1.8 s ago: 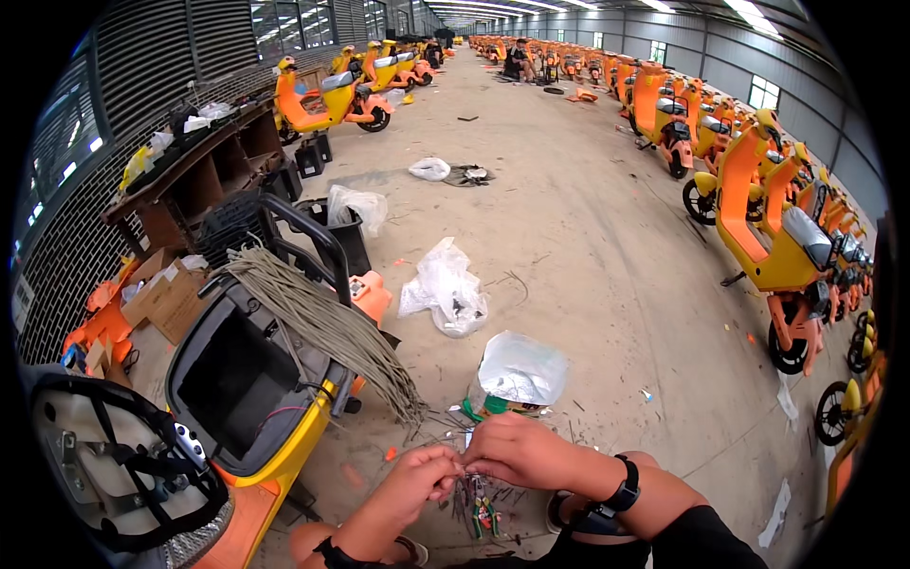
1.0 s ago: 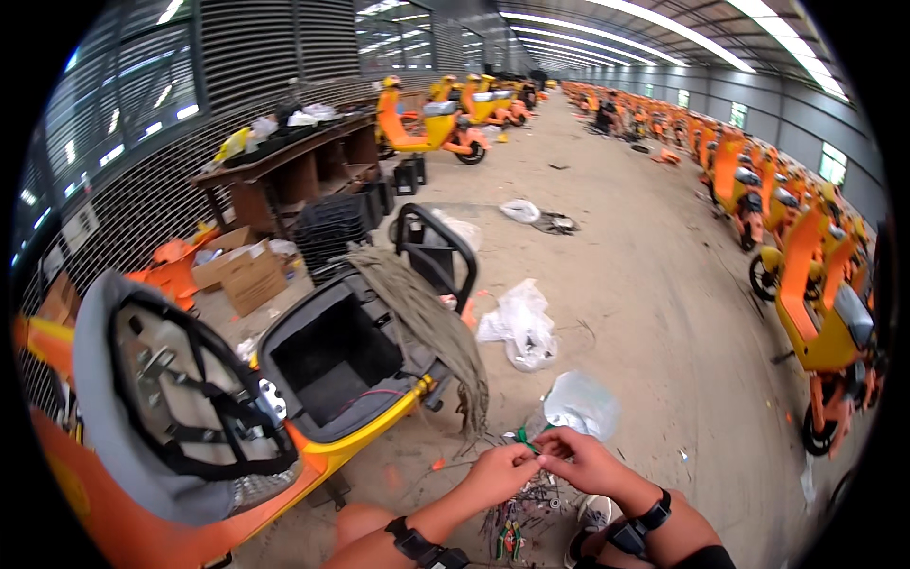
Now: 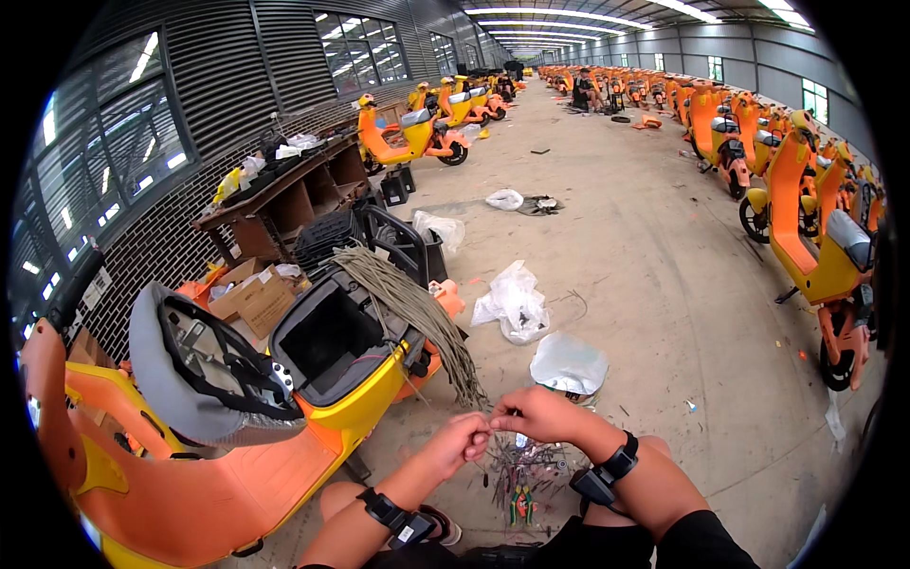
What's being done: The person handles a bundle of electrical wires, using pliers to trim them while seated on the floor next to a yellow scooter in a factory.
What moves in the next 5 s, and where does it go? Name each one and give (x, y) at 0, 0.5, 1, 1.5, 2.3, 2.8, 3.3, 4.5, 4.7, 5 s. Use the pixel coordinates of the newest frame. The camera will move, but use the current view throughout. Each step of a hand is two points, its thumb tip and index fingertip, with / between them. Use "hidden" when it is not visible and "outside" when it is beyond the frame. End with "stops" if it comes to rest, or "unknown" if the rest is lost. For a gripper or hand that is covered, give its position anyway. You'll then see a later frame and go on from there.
thin grey wire: (491, 422) (485, 387) (490, 389) (487, 392) (498, 394) (492, 394) (492, 396) (500, 396) (500, 392) (490, 392)
left hand: (485, 426)/(487, 428) (488, 397)/(483, 392) (487, 393)/(486, 390) (481, 395)/(485, 397) (495, 402)/(493, 400) (487, 393)/(492, 396) (487, 398)/(493, 405) (494, 401)/(497, 403) (492, 398)/(492, 401) (485, 397)/(491, 400)
right hand: (497, 425)/(499, 419) (488, 382)/(495, 399) (491, 388)/(497, 400) (499, 403)/(490, 383) (502, 390)/(507, 408) (499, 393)/(503, 366) (499, 401)/(494, 388) (505, 394)/(507, 407) (509, 386)/(509, 401) (497, 397)/(495, 379)

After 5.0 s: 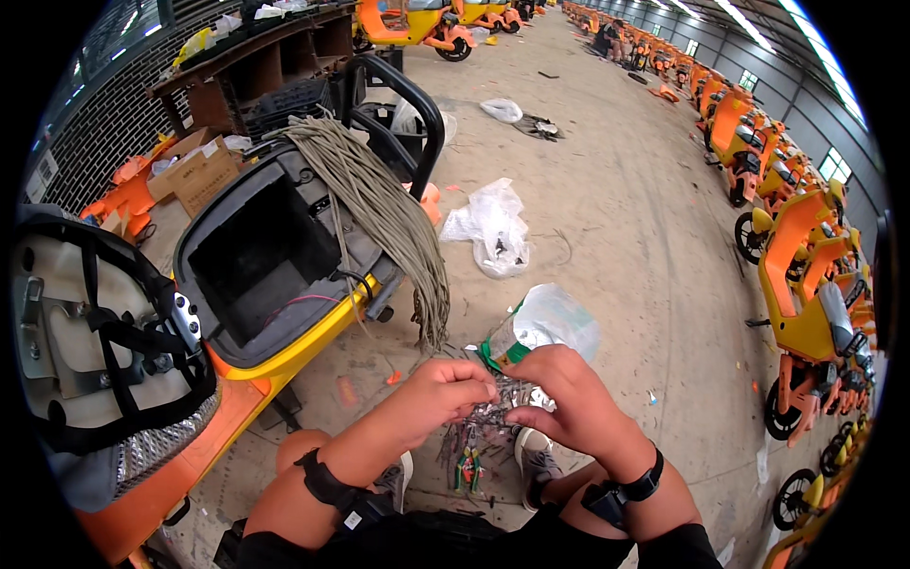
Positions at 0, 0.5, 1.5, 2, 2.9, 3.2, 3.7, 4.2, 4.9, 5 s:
thin grey wire: (496, 384) (510, 382) (505, 382) (490, 384) (498, 396) (498, 387) (481, 381) (473, 399) (489, 394) (495, 387)
left hand: (490, 391)/(495, 394) (499, 401)/(494, 399) (496, 398)/(495, 394) (488, 391)/(487, 396) (489, 396)/(493, 402) (493, 397)/(492, 395) (470, 384)/(471, 387) (459, 395)/(459, 397) (487, 397)/(483, 396) (491, 400)/(488, 394)
right hand: (513, 401)/(517, 377) (523, 380)/(521, 404) (513, 383)/(510, 401) (508, 402)/(512, 359) (509, 404)/(511, 393) (507, 395)/(507, 397) (497, 401)/(503, 349) (494, 421)/(490, 405) (498, 395)/(495, 393) (500, 386)/(495, 393)

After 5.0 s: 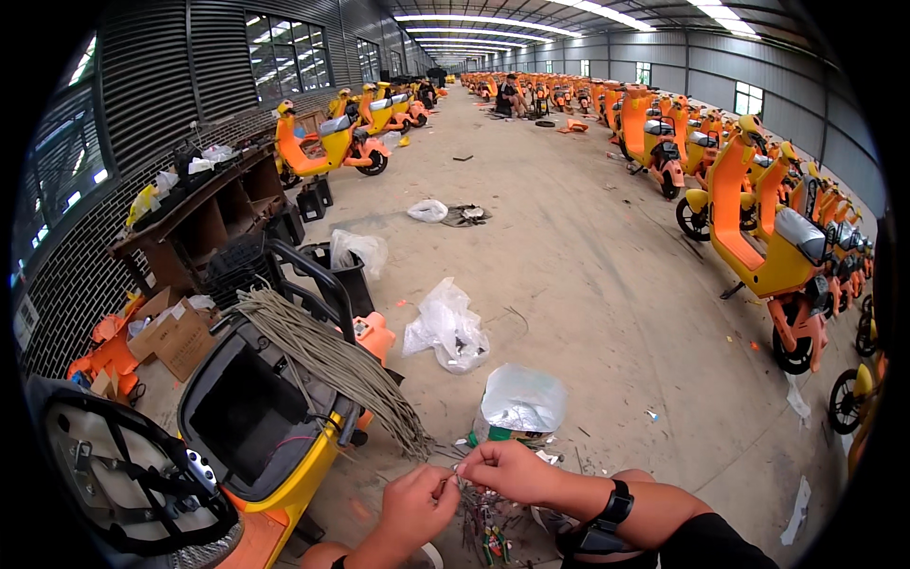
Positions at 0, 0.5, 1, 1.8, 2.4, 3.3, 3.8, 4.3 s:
left hand: (455, 483)/(451, 479) (452, 480)/(448, 479) (448, 492)/(452, 493) (453, 492)/(453, 493) (458, 491)/(463, 495) (456, 484)/(457, 479) stops
right hand: (459, 470)/(461, 476) (464, 480)/(463, 446) (468, 492)/(457, 481) (478, 495)/(460, 490) (474, 494)/(469, 484) (468, 470)/(475, 489) (472, 464)/(481, 489) (470, 488)/(453, 461)

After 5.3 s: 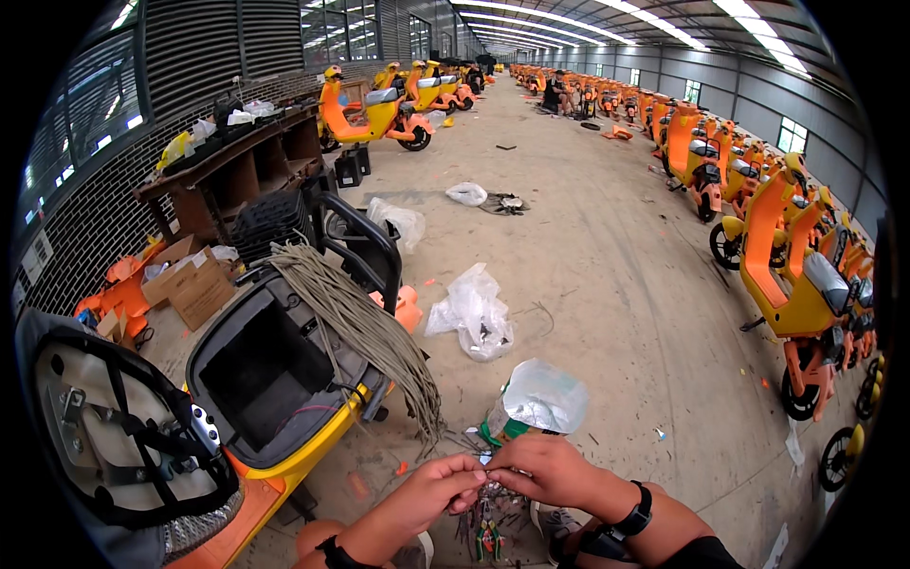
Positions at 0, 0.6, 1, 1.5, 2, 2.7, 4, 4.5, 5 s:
right hand: (496, 479)/(495, 468) (494, 474)/(498, 482) (491, 491)/(482, 474) (495, 487)/(492, 477) (490, 473)/(496, 474) (495, 492)/(482, 468) (487, 481)/(484, 451) (494, 486)/(488, 476) (489, 481)/(491, 474)

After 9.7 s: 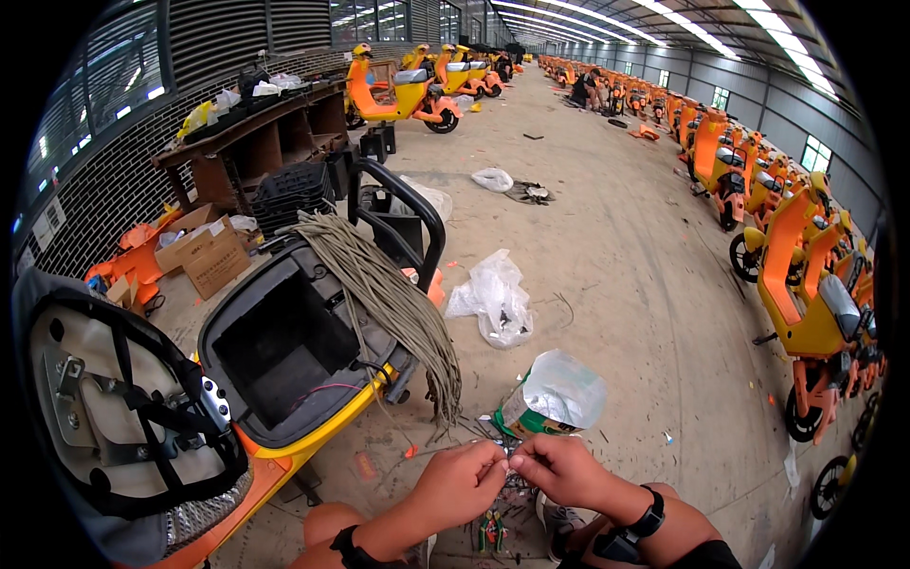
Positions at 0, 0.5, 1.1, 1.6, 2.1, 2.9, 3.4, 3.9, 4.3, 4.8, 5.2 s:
thin grey wire: (509, 459) (516, 457) (531, 439) (533, 433) (521, 424) (511, 454) (509, 448) (514, 445) (479, 431) (479, 429) hidden
left hand: (506, 469)/(497, 467) (507, 475)/(503, 467) (505, 459)/(512, 459) (495, 455)/(495, 450) (486, 450)/(489, 446) (495, 462)/(497, 464) (493, 463)/(492, 456) (494, 463)/(498, 462) (473, 431)/(476, 438) (481, 435)/(480, 435) (532, 448)/(529, 447)
right hand: (515, 463)/(518, 462) (521, 457)/(523, 472) (561, 418)/(560, 433) (571, 406)/(572, 428) (558, 411)/(560, 415) (533, 454)/(529, 447) (528, 457)/(531, 451) (536, 443)/(537, 439) (561, 393)/(576, 365) (498, 533)/(507, 534) (474, 507)/(481, 514)

